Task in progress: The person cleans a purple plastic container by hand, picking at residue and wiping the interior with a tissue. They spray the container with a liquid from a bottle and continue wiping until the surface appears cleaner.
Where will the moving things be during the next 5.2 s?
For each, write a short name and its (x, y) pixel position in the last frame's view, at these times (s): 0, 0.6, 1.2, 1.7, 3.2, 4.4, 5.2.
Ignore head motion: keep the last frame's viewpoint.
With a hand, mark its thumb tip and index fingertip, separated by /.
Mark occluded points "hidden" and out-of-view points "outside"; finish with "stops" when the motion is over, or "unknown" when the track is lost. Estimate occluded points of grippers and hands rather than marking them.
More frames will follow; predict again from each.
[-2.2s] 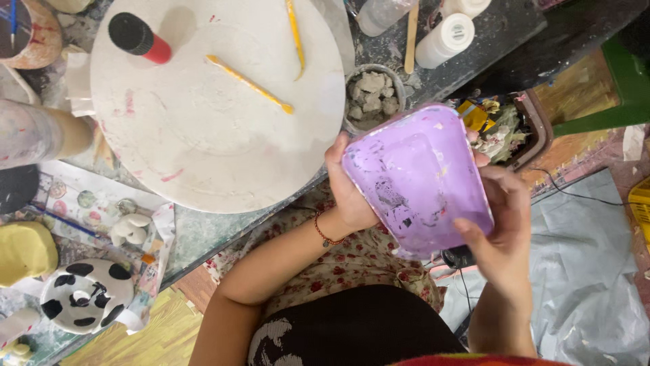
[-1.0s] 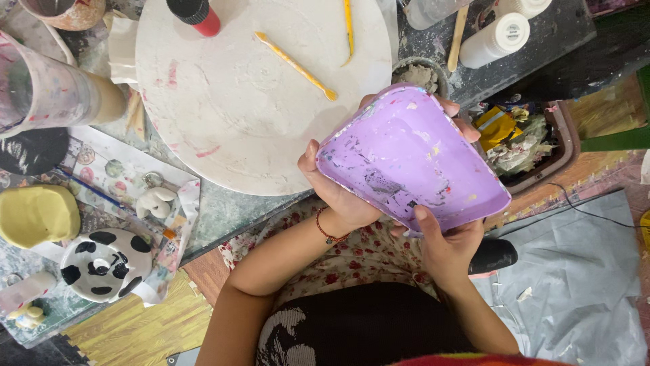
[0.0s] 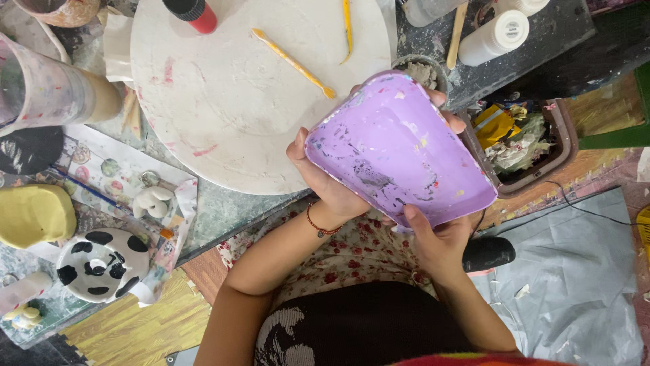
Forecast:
purple plastic container: (399, 155) (399, 158) (383, 147) (460, 136) (422, 180) (408, 167) (239, 206)
left hand: (288, 126)/(405, 97) (287, 157)/(388, 117) (274, 126)/(382, 96) (365, 123)/(466, 75) (331, 216)/(429, 145) (319, 213)/(401, 143) (45, 238)/(144, 77)
right hand: (410, 211)/(419, 190) (406, 202)/(416, 177) (521, 232)/(509, 183) (623, 199)/(589, 199) (410, 184)/(460, 136) (396, 188)/(460, 124) (466, 33)/outside

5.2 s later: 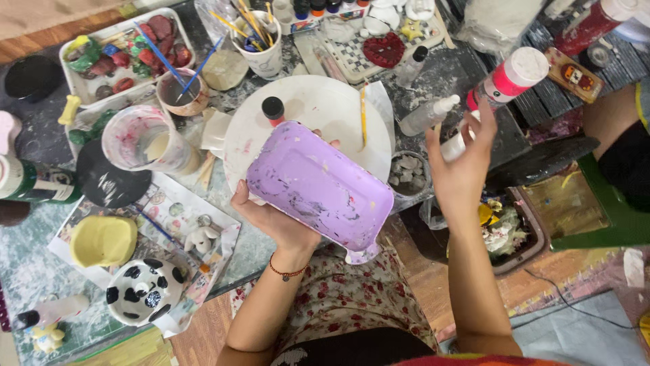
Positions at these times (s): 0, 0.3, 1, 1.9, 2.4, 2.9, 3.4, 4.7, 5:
purple plastic container: (319, 189) (312, 195) (322, 183) (335, 188) (340, 188) (344, 194) (350, 193) (340, 192) (334, 188)
clear spray bottle with white nozzle: (427, 116) (430, 119) (365, 252) (371, 241) (372, 238) (382, 213) (372, 215) (382, 254) (386, 255)
left hand: (240, 180)/(293, 128) (232, 184)/(285, 137) (263, 162)/(324, 137) (287, 167)/(343, 147) (295, 166)/(349, 150) (301, 172)/(354, 156) (307, 176)/(361, 168) (293, 165)/(352, 150) (282, 164)/(344, 146)
right hand: (428, 132)/(477, 105) (425, 118)/(458, 89) (348, 258)/(348, 232) (352, 240)/(355, 220) (352, 234)/(353, 216) (361, 209)/(368, 192) (353, 221)/(356, 199) (363, 254)/(366, 236) (365, 253)/(369, 239)

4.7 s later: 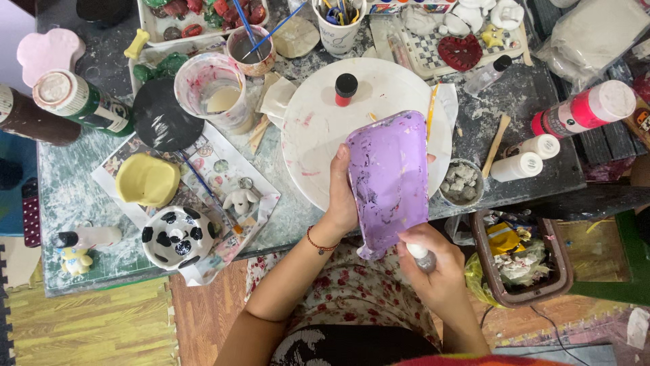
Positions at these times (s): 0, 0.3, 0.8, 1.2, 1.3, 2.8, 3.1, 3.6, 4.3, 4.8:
purple plastic container: (388, 181) (382, 175) (379, 177) (386, 184) (386, 184) (354, 176) (349, 176) (358, 178) (348, 181) (330, 186)
clear spray bottle with white nozzle: (421, 257) (424, 259) (422, 238) (428, 225) (435, 230) hidden hidden hidden hidden (486, 105)
white tissue sheet: (447, 108) (447, 108) (447, 108) (447, 108) (447, 108) (447, 108) (520, 95) (507, 110) (453, 92) (449, 93)
yellow sculpting tool with curved tip: (431, 112) (431, 112) (431, 112) (431, 112) (431, 112) (431, 112) (459, 111) (420, 104) stops
left hand: (343, 142)/(410, 136) (330, 138)/(401, 130) (327, 143)/(397, 133) (341, 144)/(407, 138) (341, 143)/(407, 138) (297, 132)/(343, 114) (289, 138)/(339, 112) (299, 137)/(355, 122) (285, 141)/(339, 124) (270, 140)/(339, 131)
right hand: (398, 252)/(407, 235) (399, 251)/(408, 238) (407, 234)/(399, 216) (417, 221)/(411, 207) (424, 221)/(422, 209) (457, 99)/(464, 98) (558, 59)/(561, 58) (550, 68)/(558, 63) (465, 61)/(472, 55) (410, 80)/(423, 84)

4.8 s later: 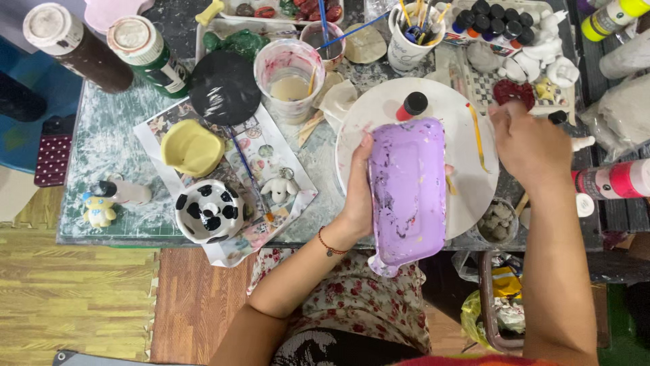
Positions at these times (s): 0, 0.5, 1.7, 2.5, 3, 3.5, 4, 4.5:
purple plastic container: (408, 193) (389, 214) (417, 207) (450, 209) (451, 213) (460, 224) (466, 218) (463, 216)
crumpled white tissue: (338, 102) (357, 105) (510, 206) (450, 195) (409, 206) (418, 200) (418, 195) (412, 205)
left hand: (366, 134)/(431, 143) (344, 153)/(414, 159) (376, 145)/(432, 154) (415, 159)/(466, 129) (421, 159)/(475, 146) (444, 153)/(494, 154) (451, 140)/(500, 147) (445, 140)/(500, 133)
right hand: (496, 112)/(505, 119) (367, 107)/(357, 84) (544, 138)/(517, 131) (463, 201)/(470, 189) (410, 216)/(418, 209) (428, 205)/(440, 195) (428, 211)/(436, 200) (426, 215)/(431, 205)

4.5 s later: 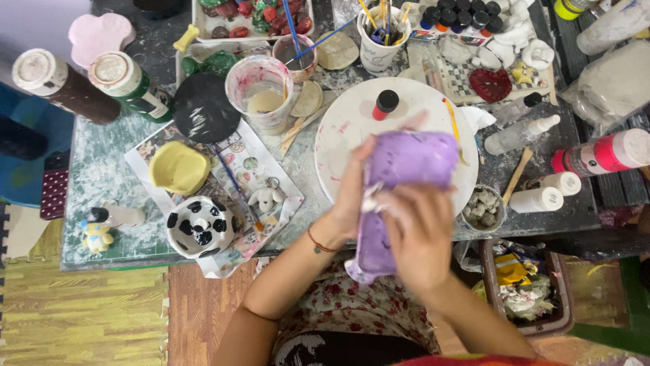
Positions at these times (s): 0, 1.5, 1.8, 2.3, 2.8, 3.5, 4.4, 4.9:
purple plastic container: (405, 201) (407, 209) (416, 211) (423, 208) (412, 194) (418, 199) (447, 180) (445, 170)
crumpled white tissue: (374, 198) (386, 204) (393, 207) (390, 216) (368, 264) (428, 257) (449, 245) (384, 233)
left hand: (371, 133)/(425, 117) (384, 147)/(429, 136) (401, 147)/(443, 155) (398, 136)/(446, 141) (386, 127)/(434, 130) (392, 134)/(446, 137) (398, 192)/(428, 179) (391, 186)/(417, 151)
right hand: (378, 207)/(378, 196) (392, 213)/(390, 199) (399, 215)/(399, 205) (395, 228)/(396, 216) (381, 277)/(375, 253) (433, 254)/(430, 242) (426, 235)/(443, 224) (390, 242)/(396, 230)

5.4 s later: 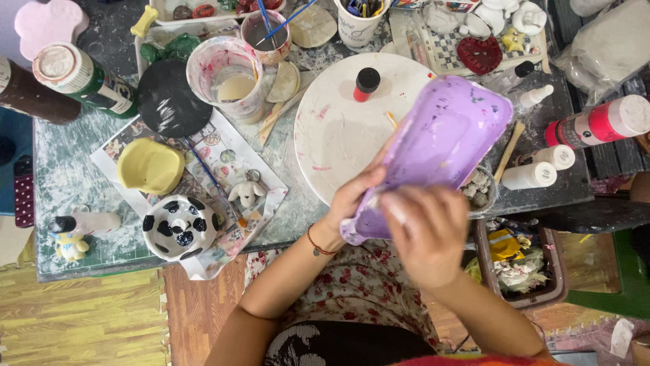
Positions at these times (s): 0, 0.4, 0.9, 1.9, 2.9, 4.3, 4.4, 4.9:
purple plastic container: (435, 155) (418, 150) (415, 166) (395, 155) (404, 159) (401, 150) (407, 150) (380, 140)
crumpled white tissue: (391, 207) (397, 194) (425, 144) (399, 185) (385, 202) (365, 197) (336, 227) (355, 217)
left hand: (383, 171)/(407, 131) (378, 168)/(391, 122) (378, 181)/(389, 128) (362, 193)/(371, 123) (357, 187)/(375, 134) (342, 158)/(375, 169) (343, 154)/(371, 154) (335, 159)/(358, 112)
right hand: (380, 188)/(390, 179) (387, 181)/(397, 174) (412, 138)/(420, 135) (379, 173)/(400, 163) (367, 189)/(375, 182) (345, 201)/(351, 191) (329, 221)/(335, 211) (336, 204)/(347, 200)

